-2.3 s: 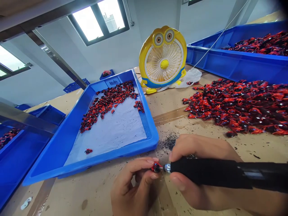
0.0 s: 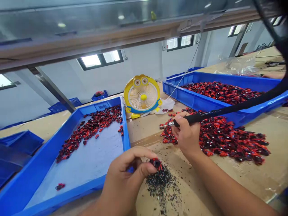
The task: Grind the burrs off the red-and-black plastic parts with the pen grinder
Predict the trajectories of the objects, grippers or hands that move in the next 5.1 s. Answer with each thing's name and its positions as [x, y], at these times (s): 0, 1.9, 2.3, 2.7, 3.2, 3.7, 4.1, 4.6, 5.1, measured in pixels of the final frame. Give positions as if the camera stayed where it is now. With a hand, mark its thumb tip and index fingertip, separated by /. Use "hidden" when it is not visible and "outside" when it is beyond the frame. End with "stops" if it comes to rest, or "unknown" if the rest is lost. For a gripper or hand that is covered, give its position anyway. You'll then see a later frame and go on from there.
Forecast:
black pen grinder: [187, 121] [172, 127] [188, 121] [209, 113] [203, 118] [196, 119] [191, 122] hidden hidden
red-and-black plastic part: [156, 163] hidden [160, 136] hidden hidden hidden hidden hidden hidden
red-and-black plastic part: hidden hidden hidden hidden hidden hidden hidden [114, 184] [118, 204]
right hand: [175, 112]/[173, 121] [158, 122]/[159, 120] unknown

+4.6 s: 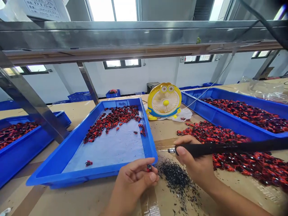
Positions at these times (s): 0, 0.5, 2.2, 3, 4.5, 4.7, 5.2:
black pen grinder: hidden hidden [194, 182] [197, 187] [193, 183] stops
red-and-black plastic part: [149, 168] [155, 184] [159, 191] [160, 188] [158, 183] stops
left hand: [157, 172]/[154, 160] [155, 189]/[158, 171] [155, 191]/[157, 183] [155, 190]/[158, 180] [156, 188]/[160, 177] [155, 189]/[159, 176] [155, 187]/[159, 176]

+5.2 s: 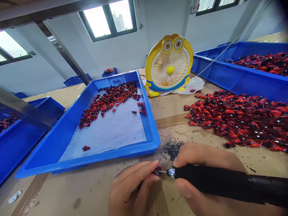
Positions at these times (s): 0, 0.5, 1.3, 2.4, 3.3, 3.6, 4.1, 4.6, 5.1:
black pen grinder: [212, 180] [209, 177] [208, 174] [210, 173] [235, 178] [239, 180] [238, 181] [228, 183] [207, 176]
left hand: [155, 174]/[159, 165] [155, 174]/[159, 164] [153, 173]/[158, 163] [155, 174]/[159, 164] [155, 174]/[158, 166] [153, 174]/[155, 167] [155, 175]/[159, 168] [156, 177]/[159, 171] [154, 175]/[159, 171]
right hand: [173, 173]/[174, 170] [177, 170]/[176, 168] [176, 167]/[175, 166] [175, 169]/[179, 167] [184, 172]/[191, 167] [189, 173]/[195, 167] [185, 176]/[194, 170] [184, 174]/[189, 172] [176, 172]/[175, 170]

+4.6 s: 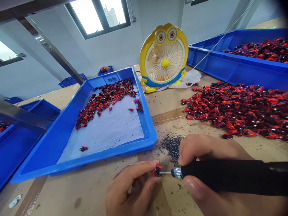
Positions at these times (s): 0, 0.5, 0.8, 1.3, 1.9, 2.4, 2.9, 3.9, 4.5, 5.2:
black pen grinder: [223, 175] [202, 170] [200, 166] [201, 162] [200, 161] [218, 160] [228, 167] [201, 163] [204, 167] [205, 163]
left hand: [153, 173]/[156, 167] [152, 172]/[156, 167] [152, 172]/[155, 167] [153, 171]/[157, 165] [154, 170]/[156, 164] [154, 172]/[154, 166] [158, 172]/[154, 167] [158, 174]/[162, 168] [156, 173]/[159, 167] [156, 174]/[159, 167]
right hand: [179, 169]/[184, 167] [172, 168]/[170, 166] [168, 168]/[171, 164] [168, 167]/[173, 164] [167, 163]/[171, 161] [173, 160]/[181, 158] [181, 167]/[185, 161] [170, 165]/[175, 168] [171, 163]/[173, 163] [170, 167]/[176, 165]

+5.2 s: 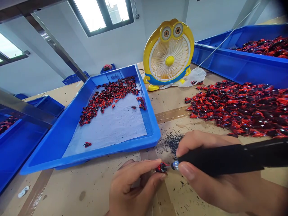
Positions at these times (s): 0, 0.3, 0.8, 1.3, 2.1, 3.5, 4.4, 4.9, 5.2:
black pen grinder: [212, 160] [211, 159] [211, 160] [211, 161] [220, 161] [241, 173] [218, 174] [213, 168] [219, 172]
right hand: [174, 163]/[181, 162] [173, 162]/[181, 162] [175, 162]/[181, 162] [177, 162]/[181, 161] [180, 157]/[184, 158] [194, 171]/[196, 164] [181, 170]/[183, 169] [180, 167]/[180, 167] [180, 167]/[184, 168]

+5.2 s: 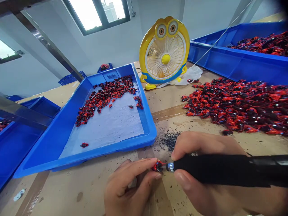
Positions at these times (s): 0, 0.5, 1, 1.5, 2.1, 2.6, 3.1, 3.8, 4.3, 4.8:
black pen grinder: [212, 169] [204, 161] [208, 161] [211, 165] [214, 165] [204, 163] [206, 164] [211, 168] [211, 169] [207, 167]
right hand: [174, 165]/[178, 165] [172, 161]/[174, 161] [173, 160]/[173, 158] [175, 158]/[176, 159] [171, 159]/[179, 159] [177, 159]/[175, 161] [175, 160]/[181, 164] [177, 163]/[180, 164] stops

